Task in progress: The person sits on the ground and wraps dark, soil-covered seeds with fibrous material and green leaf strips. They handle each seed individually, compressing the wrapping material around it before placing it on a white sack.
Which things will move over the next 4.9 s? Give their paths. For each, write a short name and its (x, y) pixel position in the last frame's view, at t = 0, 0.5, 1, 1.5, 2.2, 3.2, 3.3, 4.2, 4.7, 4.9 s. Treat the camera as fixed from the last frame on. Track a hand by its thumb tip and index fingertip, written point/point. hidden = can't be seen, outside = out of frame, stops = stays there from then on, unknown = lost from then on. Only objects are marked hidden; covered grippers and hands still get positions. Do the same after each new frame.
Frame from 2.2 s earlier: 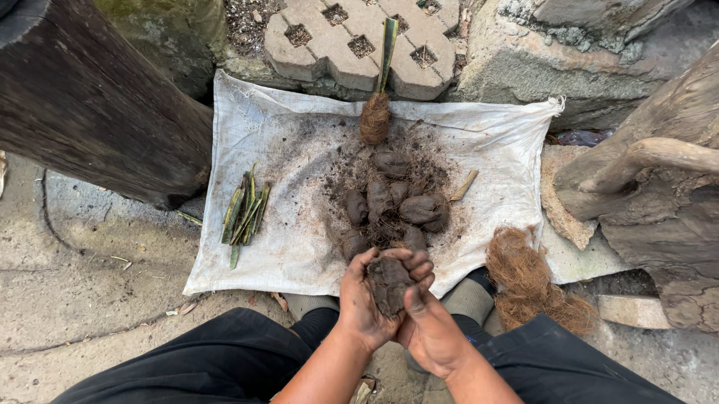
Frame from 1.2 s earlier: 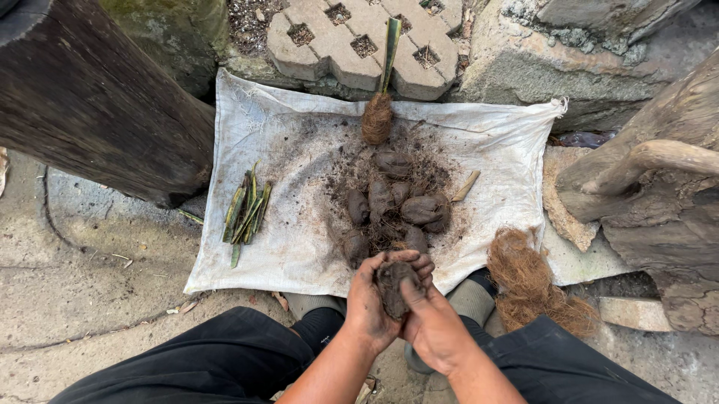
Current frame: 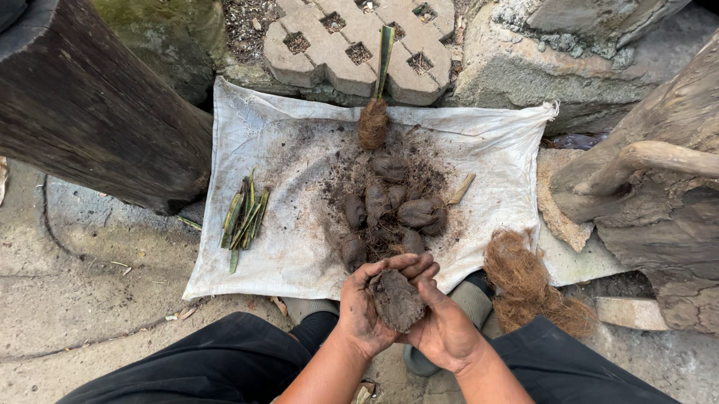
flattened dark soil lump: (397, 299) (401, 309) (406, 317) (407, 311) (394, 299) (386, 288) (387, 292) (405, 304) stops
left hand: (379, 261)/(411, 259) (381, 260)/(421, 279) (390, 258)/(428, 292) (383, 265)/(424, 289) (368, 253)/(410, 264) (331, 253)/(391, 263) (341, 252)/(398, 269) (384, 262)/(420, 275) (391, 267)/(426, 280) (388, 267)/(420, 283)
right hand: (429, 281)/(398, 271) (413, 288)/(400, 283) (408, 287)/(398, 282) (398, 294)/(392, 288) (399, 298)/(385, 285) (391, 304)/(375, 285) (389, 306)/(377, 286) (407, 290)/(399, 280) (407, 290)/(401, 284) (402, 299)/(400, 285)

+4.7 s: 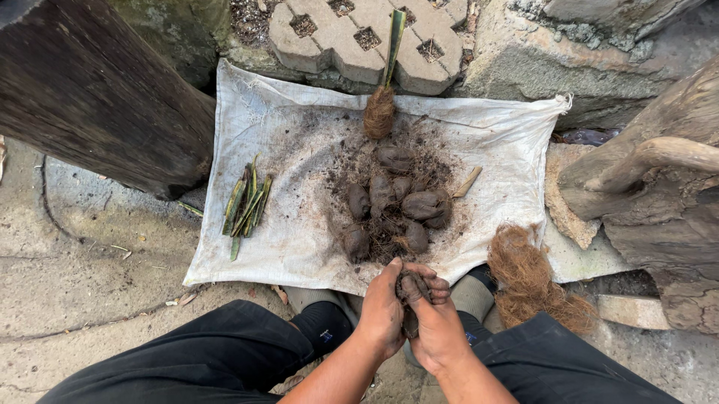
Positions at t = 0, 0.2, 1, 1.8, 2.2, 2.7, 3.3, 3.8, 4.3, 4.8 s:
flattened dark soil lump: (410, 301) (407, 301) (410, 313) (390, 292) (387, 286) (390, 287) (400, 288) (384, 279) (387, 279) (393, 286)
left hand: (393, 260)/(429, 275) (391, 261)/(423, 277) (394, 262)/(435, 284) (371, 255)/(404, 261) (367, 248)/(397, 256) (369, 248)/(401, 254) (376, 247)/(405, 266) (359, 244)/(386, 257) (364, 244)/(393, 255) (351, 253)/(395, 260)
right hand: (409, 284)/(404, 278) (404, 293)/(403, 279) (413, 279)/(406, 277) (411, 280)/(395, 275) (408, 284)/(390, 273) (400, 287)/(382, 278) (392, 296)/(385, 280) (388, 299)/(386, 271) (395, 294)/(389, 271) (384, 299)/(383, 279)

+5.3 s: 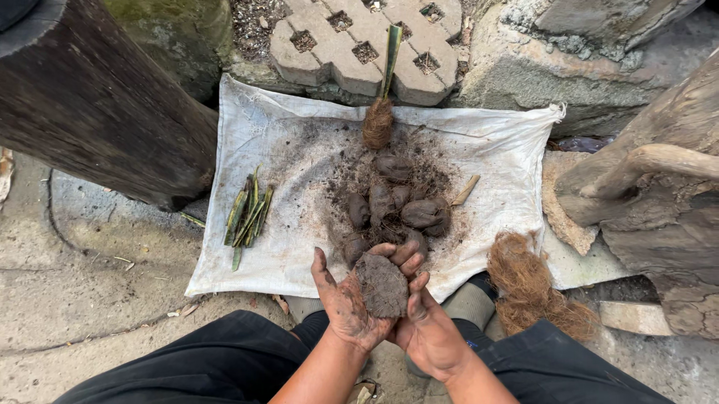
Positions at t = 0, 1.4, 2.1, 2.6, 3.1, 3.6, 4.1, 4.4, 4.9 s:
flattened dark soil lump: (382, 286) (392, 297) (405, 303) (402, 314) (204, 375) (104, 377) (145, 345) (262, 336) (348, 362)
green striped leaf cutting: hidden hidden hidden hidden hidden (237, 205) (243, 213) (318, 219) (379, 314)
left hand: (314, 254)/(386, 256) (372, 254)/(411, 265) (384, 262)/(426, 269) (385, 266)/(422, 276) (161, 306)/(190, 326) (44, 336)/(67, 347) (80, 299)/(134, 298) (210, 271)/(276, 276) (326, 307)/(372, 313)
right hand: (415, 296)/(394, 271) (413, 286)/(394, 280) (422, 284)/(396, 279) (411, 287)/(394, 282) (317, 255)/(307, 257) (257, 224)/(231, 211) (251, 220)/(249, 204) (352, 204)/(341, 208) (379, 279)/(370, 254)

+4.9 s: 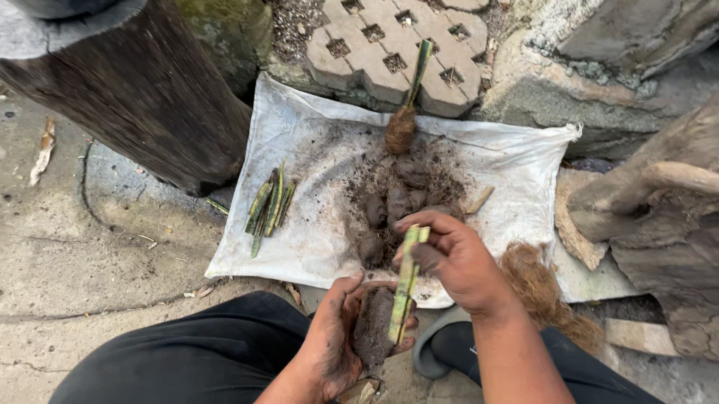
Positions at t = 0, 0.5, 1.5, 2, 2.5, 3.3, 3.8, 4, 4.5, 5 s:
flattened dark soil lump: (374, 327) (381, 308) (351, 281) (349, 283) (387, 285) (397, 305) (402, 303) (402, 302) (391, 292) (385, 292)
green striped leaf cutting: (407, 283) (394, 282) (350, 260) (350, 260) (380, 254) (388, 257) (393, 262) (394, 263) (371, 255) (376, 260)
small oval soil lump: hidden hidden hidden (425, 250) (446, 269) (413, 303) (406, 306) (407, 306) hidden hidden
left hand: (358, 275)/(397, 287) (411, 314)/(404, 294) (372, 275)/(368, 266) (373, 277)/(369, 267) (410, 275)/(402, 258) (398, 277)/(408, 260) (434, 297)/(412, 265) (431, 293)/(413, 265) (409, 276)/(401, 258) (414, 282)/(406, 273)
right hand: (410, 250)/(401, 230) (386, 271)/(382, 250) (386, 233)/(401, 203) (432, 223)/(440, 213) (469, 281)/(463, 249) (425, 318)/(425, 285) (428, 320)/(422, 288) (424, 320)/(426, 287) (423, 302)/(424, 293) (399, 312)/(420, 313)

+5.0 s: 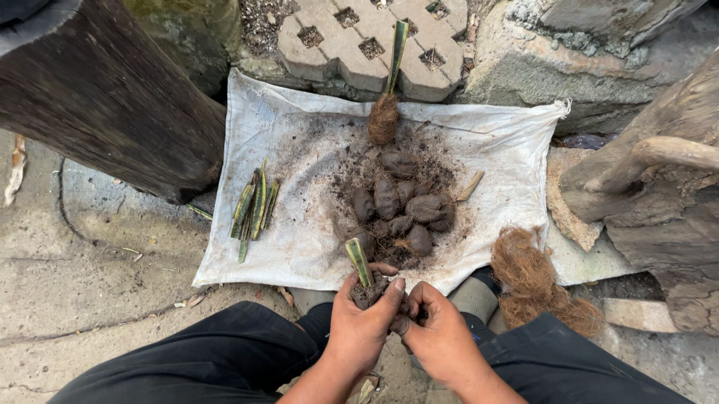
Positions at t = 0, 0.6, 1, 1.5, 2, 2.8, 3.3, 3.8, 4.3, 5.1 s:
flattened dark soil lump: (372, 296) (415, 313) (435, 308) (411, 297) (431, 344) (423, 339) (415, 330) (405, 325) (419, 336) (409, 335)
green striped leaf cutting: (361, 264) (409, 269) (439, 277) (440, 241) (470, 287) (456, 313) (444, 300) (432, 283) (457, 288) (450, 319)
left hand: (400, 285)/(393, 274) (383, 277)/(419, 263) (396, 326)/(384, 262) (353, 263)/(409, 251) (382, 292)/(423, 273) (363, 286)/(411, 274) (359, 285)/(419, 280) (353, 279)/(402, 264) (351, 289)/(410, 272) (335, 278)/(404, 261)
right hand: (390, 314)/(411, 313) (433, 281)/(429, 253) (408, 289)/(410, 287) (456, 273)/(422, 268) (437, 295)/(432, 300) (408, 315)/(411, 330) (414, 321)/(405, 309) (423, 298)/(405, 291) (432, 282)/(413, 302) (412, 323)/(401, 312)

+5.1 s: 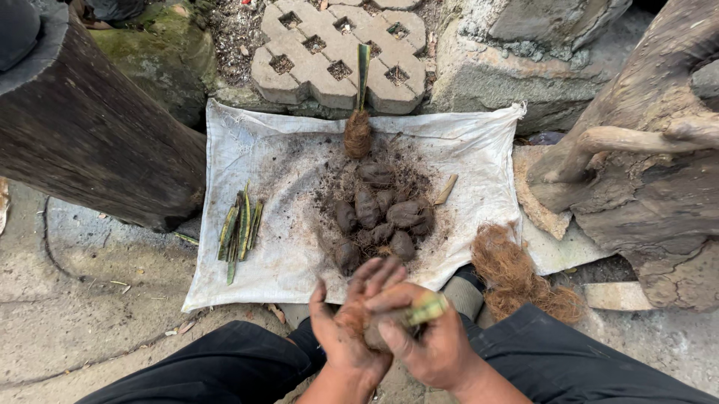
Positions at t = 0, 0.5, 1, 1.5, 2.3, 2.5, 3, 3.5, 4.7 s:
flattened dark soil lump: (388, 330) (408, 313) outside outside outside outside outside outside (395, 300)
green striped leaf cutting: (425, 311) (446, 266) (463, 372) outside outside outside outside outside (440, 275)
left hand: (316, 283)/(381, 262) (333, 294)/(386, 270) (332, 366)/(408, 346) outside outside outside outside outside (346, 254)/(398, 245)
right hand: (387, 316)/(378, 308) (411, 278)/(403, 285) (405, 401)/outside outside outside outside outside outside (394, 279)/(393, 273)

